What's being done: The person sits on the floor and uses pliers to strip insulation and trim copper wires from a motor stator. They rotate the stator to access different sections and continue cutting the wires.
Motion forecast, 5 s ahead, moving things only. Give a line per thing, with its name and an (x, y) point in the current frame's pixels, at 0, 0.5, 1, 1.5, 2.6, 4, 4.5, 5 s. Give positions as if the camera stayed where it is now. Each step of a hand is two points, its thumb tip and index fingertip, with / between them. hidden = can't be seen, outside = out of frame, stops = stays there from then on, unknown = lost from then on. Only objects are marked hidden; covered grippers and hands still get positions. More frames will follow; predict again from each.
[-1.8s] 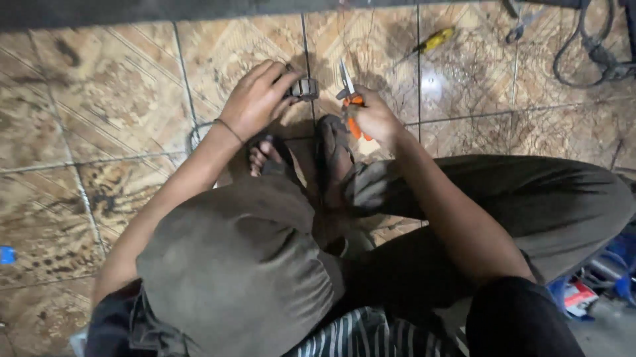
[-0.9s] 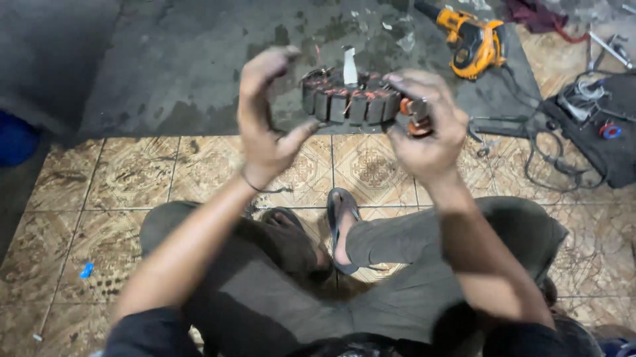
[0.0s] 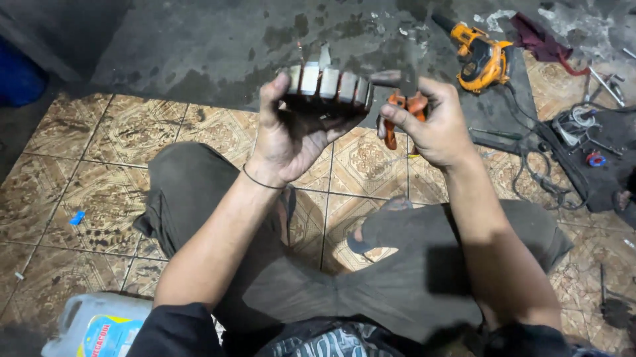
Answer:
copper-wound motor stator: (326, 91) (343, 107) (313, 106) (283, 107) (299, 113) (292, 106) (303, 105) (312, 97)
orange-handled needle-nose pliers: (403, 109) (414, 96) (422, 115) (392, 167) (397, 164) (352, 159) (350, 150) (357, 142)
left hand: (282, 77)/(336, 73) (302, 98)/(340, 59) (321, 144)/(286, 50) (301, 166)/(254, 59) (320, 161)/(287, 68) (283, 131)/(277, 77) (296, 106)/(282, 82) (316, 95)/(298, 84)
right hand: (383, 110)/(384, 90) (387, 114)/(383, 95) (402, 129)/(399, 99) (382, 189)/(374, 155) (374, 174)/(377, 166) (339, 163)/(337, 165) (339, 143)/(336, 154) (344, 130)/(340, 139)

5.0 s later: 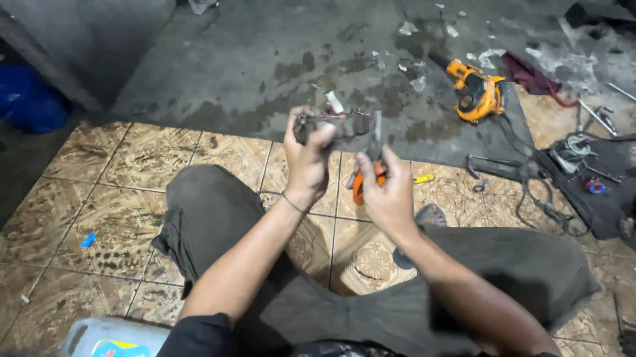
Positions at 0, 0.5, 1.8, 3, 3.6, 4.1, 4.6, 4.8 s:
copper-wound motor stator: (332, 126) (291, 107) (312, 118) (323, 118) (331, 125) (328, 122) (340, 128) (349, 124)
orange-handled needle-nose pliers: (373, 167) (365, 171) (360, 156) (368, 157) (368, 163) (371, 165) (386, 162) (397, 158)
left hand: (337, 124)/(320, 115) (305, 109)/(270, 99) (326, 112)/(294, 111) (342, 118)/(308, 108) (323, 109)/(322, 117) (328, 119)/(309, 103) (328, 109)/(342, 110) (342, 119)/(339, 111)
right hand: (361, 155)/(357, 164) (343, 176)/(347, 179) (343, 163)/(349, 149) (355, 163)/(357, 166) (351, 164)/(353, 170) (356, 164)/(357, 169) (371, 162)/(369, 168) (383, 156)/(379, 156)

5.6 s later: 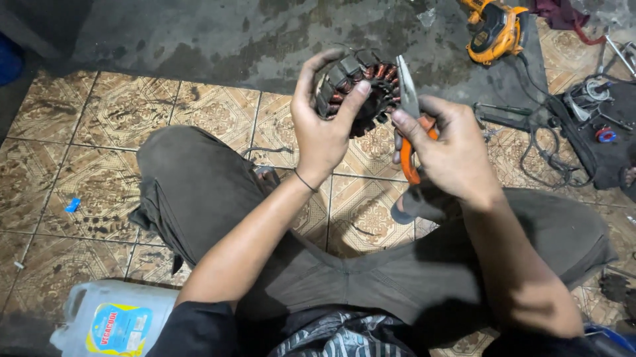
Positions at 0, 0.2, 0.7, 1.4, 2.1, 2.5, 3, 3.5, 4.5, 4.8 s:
copper-wound motor stator: (358, 91) (341, 90) (243, 46) (312, 97) (249, 76) (301, 74) (328, 86) (337, 87) (307, 139) (310, 146)
orange-handled needle-nose pliers: (413, 117) (397, 121) (366, 143) (377, 145) (461, 95) (354, 139) (369, 130) (375, 125) (385, 186) (385, 192)
left hand: (364, 84)/(343, 57) (356, 79)/(332, 61) (231, 16)/(224, 31) (336, 93)/(313, 76) (264, 59)/(243, 47) (321, 67)/(296, 49) (348, 88)/(327, 69) (355, 91)/(336, 69) (318, 162)/(325, 121) (316, 165)/(333, 118)
right hand: (391, 116)/(389, 121) (379, 119)/(377, 118) (350, 147)/(349, 140) (360, 157)/(359, 145) (452, 94)/(441, 97) (342, 143)/(337, 126) (363, 123)/(360, 132) (375, 122)/(369, 126) (370, 181)/(367, 189) (372, 198)/(365, 201)

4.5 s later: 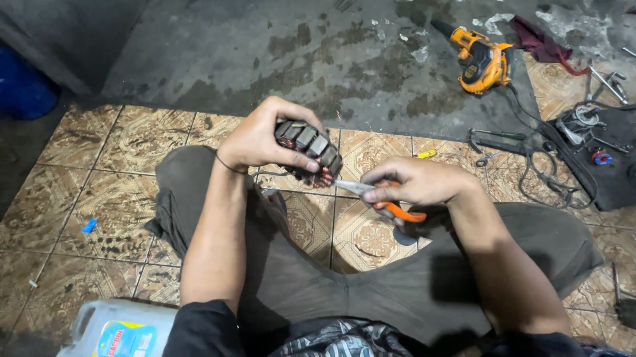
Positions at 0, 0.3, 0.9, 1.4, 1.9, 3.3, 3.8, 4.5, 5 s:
copper-wound motor stator: (308, 153) (311, 159) (290, 132) (292, 127) (292, 129) (297, 139) (293, 135) (300, 147) (304, 143)
orange-handled needle-nose pliers: (380, 196) (378, 200) (372, 173) (364, 178) (368, 179) (353, 167) (367, 169) stops
left hand: (318, 173)/(324, 137) (315, 174)/(330, 136) (285, 137)/(291, 95) (296, 132)/(294, 94) (306, 141)/(302, 110) (285, 140)/(289, 94) (308, 149)/(303, 115) (314, 163)/(314, 130) (319, 160)/(321, 130)
right hand: (365, 192)/(364, 200) (366, 206)/(361, 209) (360, 186)/(350, 176) (359, 182)/(343, 168) (356, 179)/(344, 176) (344, 162)/(341, 172) (358, 176)/(349, 174) (356, 182)/(344, 164) (358, 170)/(349, 170)

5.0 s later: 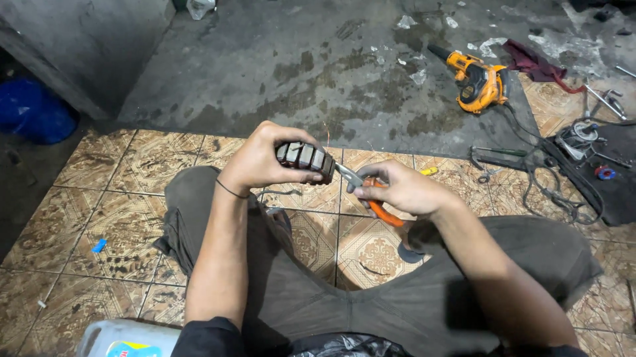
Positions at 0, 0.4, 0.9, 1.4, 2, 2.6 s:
copper-wound motor stator: (304, 162) (309, 176) (311, 166) (311, 148) (317, 166) (330, 146)
orange-handled needle-nose pliers: (366, 189) (372, 201) (369, 189) (365, 175) (371, 190) (363, 167)
left hand: (318, 177)/(320, 150) (318, 196)/(326, 168) (325, 182)/(329, 157) (326, 161)/(325, 137) (330, 179)/(331, 159) (350, 155)/(343, 133)
right hand: (356, 187)/(348, 186) (366, 190)/(353, 191) (367, 176)/(352, 176) (364, 170)/(352, 171) (362, 179)/(350, 181) (355, 165)/(350, 156)

